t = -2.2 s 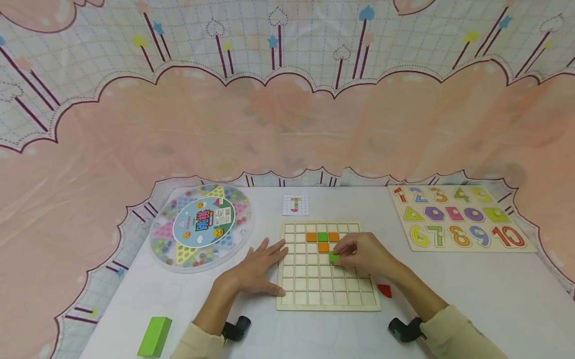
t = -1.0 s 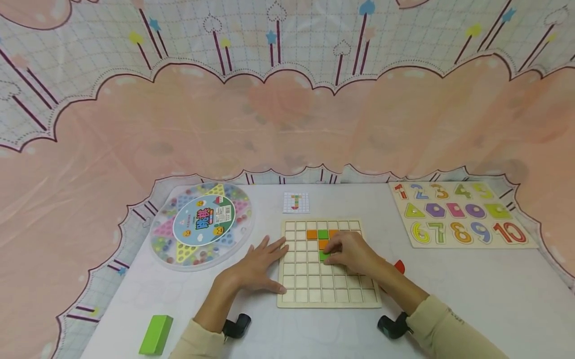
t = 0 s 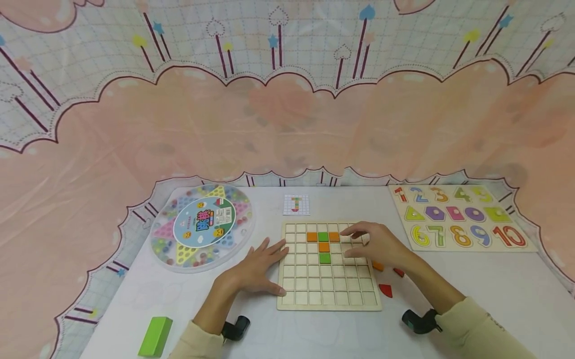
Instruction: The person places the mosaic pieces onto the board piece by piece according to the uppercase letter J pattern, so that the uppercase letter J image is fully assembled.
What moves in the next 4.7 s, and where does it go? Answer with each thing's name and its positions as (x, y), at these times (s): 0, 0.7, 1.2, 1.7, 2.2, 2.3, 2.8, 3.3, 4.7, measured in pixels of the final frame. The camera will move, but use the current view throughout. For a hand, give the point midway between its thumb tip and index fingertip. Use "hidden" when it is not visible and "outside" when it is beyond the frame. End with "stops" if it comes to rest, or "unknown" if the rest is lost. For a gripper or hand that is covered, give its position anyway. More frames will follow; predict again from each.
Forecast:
orange square tile: (378, 265) (378, 265) (378, 265) (378, 263) (380, 258) (382, 253) (367, 249) (342, 258) (325, 272)
right hand: (337, 244) (372, 255) (369, 263) (368, 263) (372, 259) (373, 255) (360, 251) (335, 260) (318, 275)

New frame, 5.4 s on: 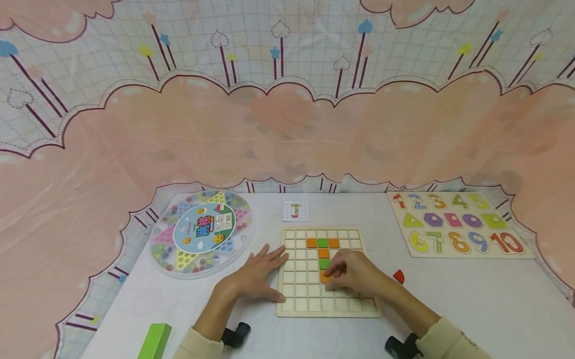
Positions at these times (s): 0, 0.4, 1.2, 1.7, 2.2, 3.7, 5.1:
red quarter-circle tile: (399, 276) (399, 276) (399, 276) (399, 276) (399, 278) (392, 286) (337, 281)
right hand: (319, 281) (334, 268) (378, 269) (384, 277) (384, 280) (385, 286) (331, 284)

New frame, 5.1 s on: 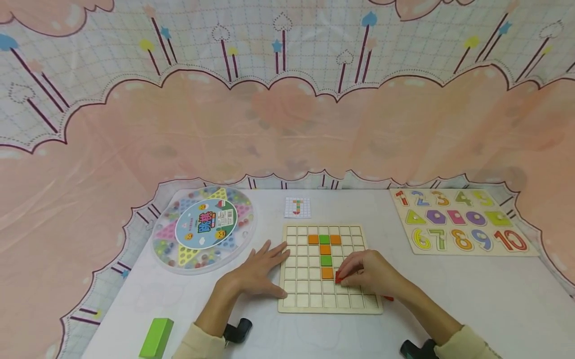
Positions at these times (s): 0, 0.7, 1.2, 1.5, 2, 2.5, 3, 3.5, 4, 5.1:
red quarter-circle tile: (339, 278) (327, 285) stops
red quarter-circle tile: (389, 297) (389, 297) (389, 297) (389, 297) (389, 297) (389, 297) (389, 297) (389, 297) (386, 292) (378, 271)
right hand: (332, 281) (319, 287) (320, 288) (320, 287) (320, 287) (335, 270) (367, 264) (374, 281) (376, 289) (368, 275)

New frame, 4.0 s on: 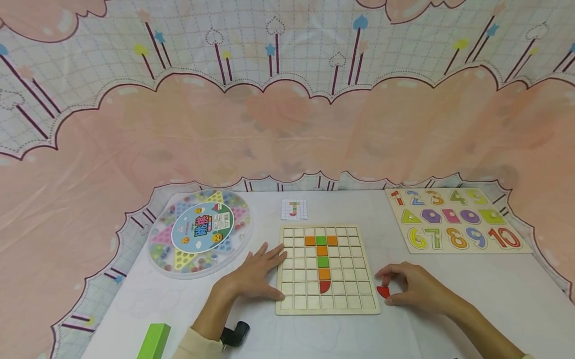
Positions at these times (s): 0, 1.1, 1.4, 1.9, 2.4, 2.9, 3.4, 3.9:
red quarter-circle tile: (383, 291) (374, 271) (355, 268) (321, 281) (317, 287) stops
right hand: (373, 289) (364, 275) (344, 273) (311, 286) (306, 292) stops

